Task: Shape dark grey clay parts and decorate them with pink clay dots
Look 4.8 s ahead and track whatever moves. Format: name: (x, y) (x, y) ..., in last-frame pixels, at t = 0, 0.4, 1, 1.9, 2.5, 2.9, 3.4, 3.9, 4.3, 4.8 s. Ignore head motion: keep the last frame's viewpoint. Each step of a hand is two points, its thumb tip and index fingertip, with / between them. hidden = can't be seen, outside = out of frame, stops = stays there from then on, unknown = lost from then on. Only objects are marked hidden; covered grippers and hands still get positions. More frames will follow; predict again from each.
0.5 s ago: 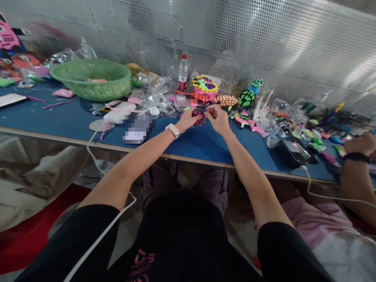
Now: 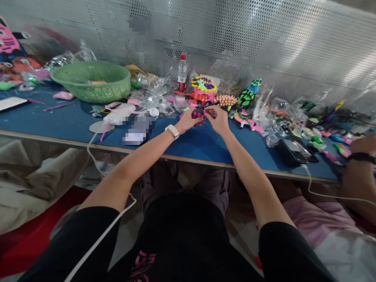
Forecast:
dark grey clay piece with pink dots: (199, 114) (198, 116) (197, 116) (199, 121) (199, 125) stops
left hand: (205, 118)/(202, 114) (205, 119)/(202, 114) (205, 120)/(201, 115) (205, 115)/(203, 117) (200, 122)/(201, 121) (201, 127)/(202, 125) (201, 125)/(203, 127) (200, 127)/(202, 129) (201, 128)/(202, 129) (199, 123)/(205, 125)
right hand: (203, 113)/(202, 111) (202, 114)/(201, 113) (200, 113)/(200, 113) (202, 117)/(200, 117) (201, 122)/(202, 122) (203, 127)/(203, 127) (204, 128)/(201, 125) (205, 127)/(201, 127) (203, 126)/(201, 127) (214, 109)/(213, 110)

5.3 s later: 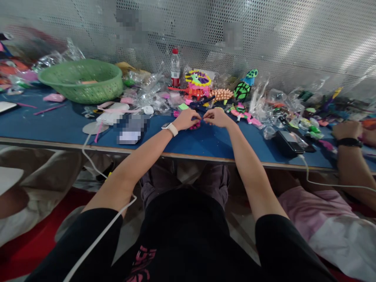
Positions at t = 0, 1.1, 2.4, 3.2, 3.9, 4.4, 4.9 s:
left hand: (196, 121)/(200, 122) (200, 113)/(201, 113) (135, 143)/(129, 131) (129, 114)/(134, 116) (118, 112)/(135, 119) (122, 115)/(138, 122) (121, 115)/(137, 124)
right hand: (202, 121)/(202, 121) (195, 116)/(198, 116) (196, 106)/(202, 112) (196, 107)/(199, 115) (197, 115)/(195, 113) (196, 115)/(195, 115) (194, 113)/(199, 117)

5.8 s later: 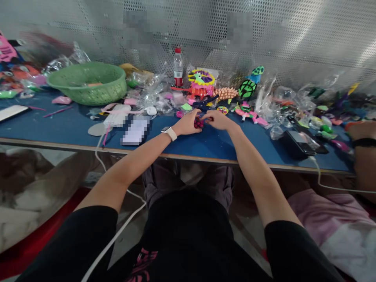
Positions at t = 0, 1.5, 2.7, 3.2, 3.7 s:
dark grey clay piece with pink dots: (199, 123) (197, 113) (195, 111) (196, 110) (197, 114)
left hand: (200, 131)/(202, 113) (193, 123)/(202, 108) (191, 121)/(196, 106) (195, 119)/(198, 100) (197, 122)/(201, 104)
right hand: (205, 122)/(199, 122) (196, 110)/(209, 116) (211, 109)/(215, 106) (200, 104)/(207, 111) (194, 105)/(207, 113)

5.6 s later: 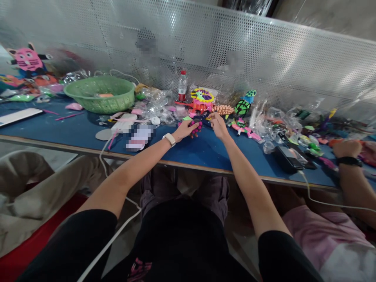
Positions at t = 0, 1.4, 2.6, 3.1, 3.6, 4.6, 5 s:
left hand: (201, 124)/(199, 128) (205, 130)/(199, 132) (206, 131)/(199, 131) (205, 132)/(198, 131) (205, 129)/(199, 127) stops

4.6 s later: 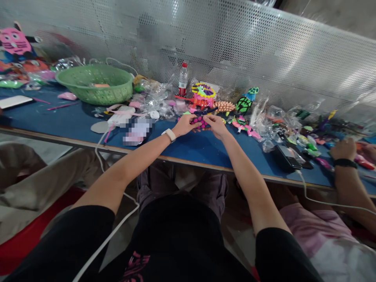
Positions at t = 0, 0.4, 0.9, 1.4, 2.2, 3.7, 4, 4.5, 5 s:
dark grey clay piece with pink dots: (199, 122) (198, 124) (200, 124) (201, 135) (201, 130) hidden (199, 132) stops
small plastic bag of pink clay: (181, 120) (181, 120) (181, 120) (181, 120) (181, 120) (181, 120) (185, 121) (192, 123) (192, 121)
left hand: (206, 124)/(200, 123) (208, 125)/(198, 125) (203, 118)/(200, 123) (202, 135)/(201, 134) (205, 134)/(204, 127) (205, 130)/(203, 120) (191, 127)/(199, 120) (186, 125)/(194, 118) (187, 124)/(194, 119)
right hand: (202, 116)/(202, 121) (198, 120)/(200, 123) (204, 120)/(203, 118) (210, 121)/(208, 118) (209, 119)/(209, 119) (204, 123)/(204, 123) (195, 131)/(197, 124) (190, 135)/(189, 125) (195, 136)/(190, 127)

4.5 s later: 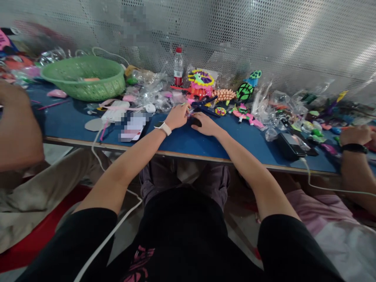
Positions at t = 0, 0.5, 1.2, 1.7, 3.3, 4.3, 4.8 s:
small plastic bag of pink clay: (190, 114) (190, 113) (189, 114) (189, 114) (196, 115) stops
left hand: (184, 117)/(191, 109) (185, 116)/(192, 110) (184, 117)/(187, 111) (185, 116)/(187, 109) (198, 107)/(196, 114) stops
right hand: (189, 127)/(187, 118) (194, 128)/(188, 119) (194, 126)/(187, 120) (194, 126)/(188, 121) (197, 114)/(200, 111) unknown

